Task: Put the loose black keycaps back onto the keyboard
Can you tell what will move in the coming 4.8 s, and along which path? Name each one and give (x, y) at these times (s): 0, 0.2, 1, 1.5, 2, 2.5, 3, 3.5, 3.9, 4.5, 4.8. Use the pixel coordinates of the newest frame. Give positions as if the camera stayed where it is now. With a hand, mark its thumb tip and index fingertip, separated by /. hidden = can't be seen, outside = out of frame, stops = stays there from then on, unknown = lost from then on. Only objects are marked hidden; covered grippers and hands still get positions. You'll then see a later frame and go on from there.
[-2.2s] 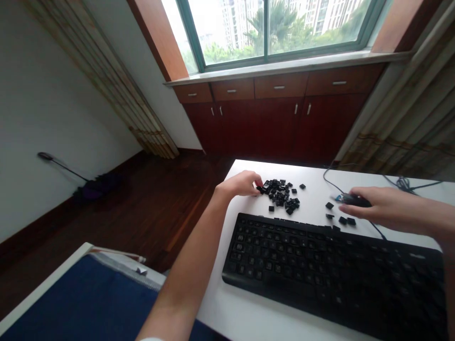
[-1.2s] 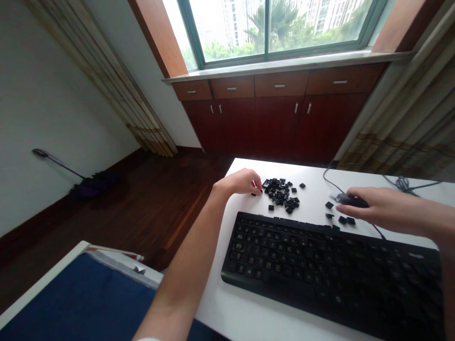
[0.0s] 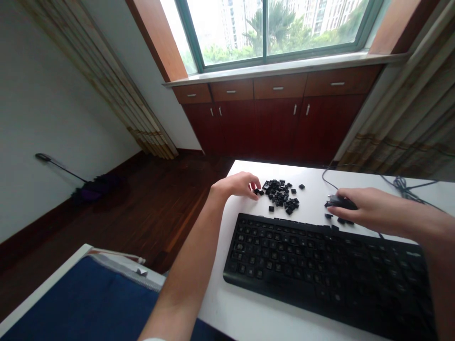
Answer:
black cleaning brush with keycap puller: (343, 202) (314, 195) (268, 196) (346, 226) (368, 249) (368, 253) (310, 281) (306, 294) (299, 292) (288, 283) (286, 282)
black keycap: hidden hidden (261, 192) (325, 202) (344, 220) (340, 230) (290, 270) (285, 271) (280, 269) (273, 267) (271, 266)
black keycap: hidden hidden hidden (273, 186) (293, 195) (273, 188) (267, 187) stops
left hand: (257, 199)/(259, 190) (254, 197)/(257, 191) (251, 196)/(256, 194) (271, 192)/(273, 185) (290, 198)/(292, 193) (271, 190)/(272, 187) (264, 188)/(264, 185) stops
right hand: (328, 208)/(335, 209) (305, 201)/(312, 203) (261, 200)/(263, 199) (331, 201)/(316, 199) (354, 217)/(339, 213) (349, 233)/(335, 226) (305, 277)/(288, 271) (300, 290)/(282, 274) (298, 289)/(280, 278) (281, 280)/(271, 263) (273, 277)/(272, 267)

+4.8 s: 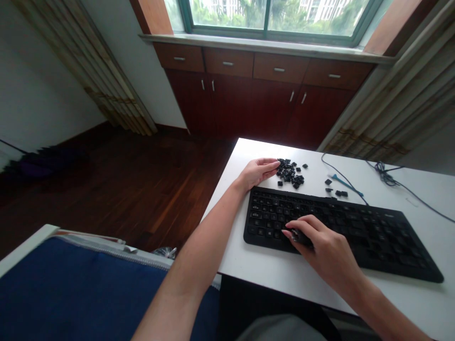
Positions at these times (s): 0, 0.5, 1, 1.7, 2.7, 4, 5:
black cleaning brush with keycap puller: (301, 238) (318, 238) (314, 239) (314, 241) (328, 215) (315, 165) (320, 169)
black keycap: (285, 228) (294, 228) (293, 228) (292, 228) (290, 230) hidden hidden
black keycap: (279, 164) (278, 163) (279, 163) (279, 163) (279, 164) (292, 162) (301, 169)
left hand: (279, 164)/(277, 161) (278, 164)/(277, 161) (278, 164)/(277, 161) (278, 164)/(277, 161) (279, 164)/(277, 161) (289, 162)/(292, 162) (293, 167)/(297, 168)
right hand: (290, 236)/(287, 228) (304, 237)/(298, 227) (309, 237)/(293, 228) (304, 236)/(295, 235) (300, 201)/(315, 231) (299, 165)/(299, 159) (305, 173)/(302, 168)

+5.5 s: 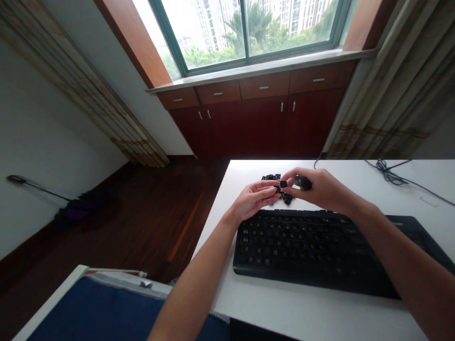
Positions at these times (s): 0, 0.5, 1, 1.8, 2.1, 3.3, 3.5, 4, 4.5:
black cleaning brush with keycap puller: (302, 182) (303, 181) (301, 184) (283, 201) (266, 230) (274, 215) (267, 206) (267, 202) (282, 198)
black keycap: (283, 184) (286, 187) (281, 187) (267, 201) (252, 231) hidden hidden hidden hidden
black keycap: (277, 189) (276, 190) hidden hidden hidden hidden hidden (256, 185) (263, 192)
left hand: (274, 191)/(278, 183) (276, 198)/(278, 187) (274, 190)/(279, 185) (258, 178)/(259, 176) (257, 180)/(256, 177) (257, 181)/(257, 178) (256, 181)/(257, 178) (253, 182)/(258, 176) (259, 199)/(260, 187)
right hand: (287, 189)/(284, 183) (289, 191)/(288, 186) (286, 190)/(279, 186) (272, 206)/(266, 198) (259, 237)/(251, 232) (250, 210)/(268, 228) (242, 198)/(263, 222) (244, 199)/(260, 215) (268, 201)/(261, 187)

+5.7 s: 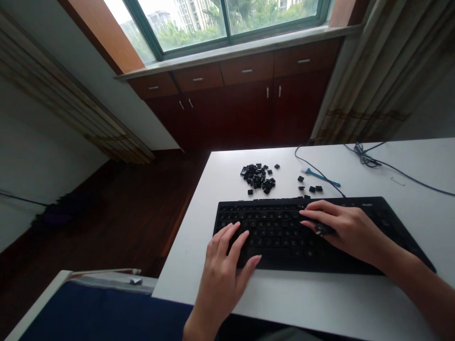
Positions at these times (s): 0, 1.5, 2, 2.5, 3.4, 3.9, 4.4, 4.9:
black cleaning brush with keycap puller: (324, 228) (318, 228) (318, 232) (317, 238) (317, 234) (352, 217) (315, 204) (344, 158)
black keycap: (301, 218) (299, 220) (296, 223) (295, 226) (293, 222) hidden hidden hidden
left hand: (250, 254)/(251, 232) (253, 252)/(252, 234) (252, 253)/(252, 234) (250, 252)/(249, 232) (250, 253)/(250, 232) (250, 253)/(250, 233) (248, 254)/(249, 233) (265, 249)/(269, 229)
right hand: (314, 225)/(301, 213) (309, 226)/(301, 220) (313, 230)/(298, 228) (307, 235)/(298, 231) (311, 231)/(294, 228) (313, 216)/(329, 233) (285, 198)/(304, 224) (310, 158)/(328, 180)

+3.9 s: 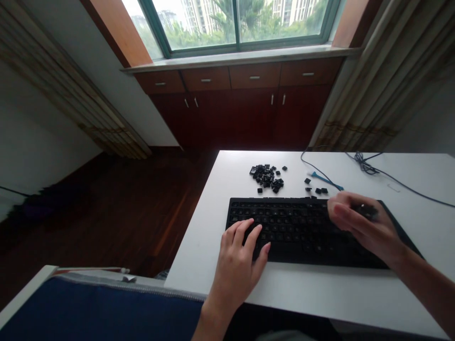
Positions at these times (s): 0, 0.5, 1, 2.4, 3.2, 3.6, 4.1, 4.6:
black cleaning brush with keycap puller: (365, 211) (331, 199) (358, 160) (342, 189) (340, 201) (342, 207) (344, 211) (334, 214)
left hand: (263, 246)/(263, 227) (262, 247)/(263, 227) (281, 241)/(284, 223) (320, 221)/(321, 214) (325, 218)/(314, 206) (334, 225)/(324, 213) (327, 214)/(322, 202) (330, 222)/(324, 202)
right hand: (329, 210)/(342, 226) (303, 193)/(319, 217) (328, 159)/(341, 179) (340, 197)/(327, 190) (344, 205)/(334, 195) (343, 211)/(330, 201) (333, 217)/(329, 195) (330, 216)/(323, 202)

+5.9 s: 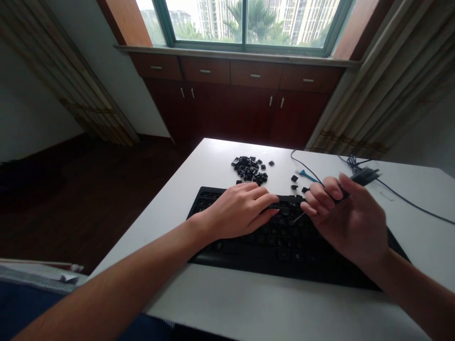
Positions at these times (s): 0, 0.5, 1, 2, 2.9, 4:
black cleaning brush with keycap puller: (344, 189) (328, 191) (318, 184) (319, 186) (317, 193) (304, 182)
left hand: (276, 214)/(278, 204) (275, 214)/(272, 212) stops
right hand: (338, 176)/(344, 201) (297, 179)/(317, 214) (293, 177)/(316, 207) (288, 181)/(311, 209) (284, 188)/(309, 216) (277, 179)/(300, 201)

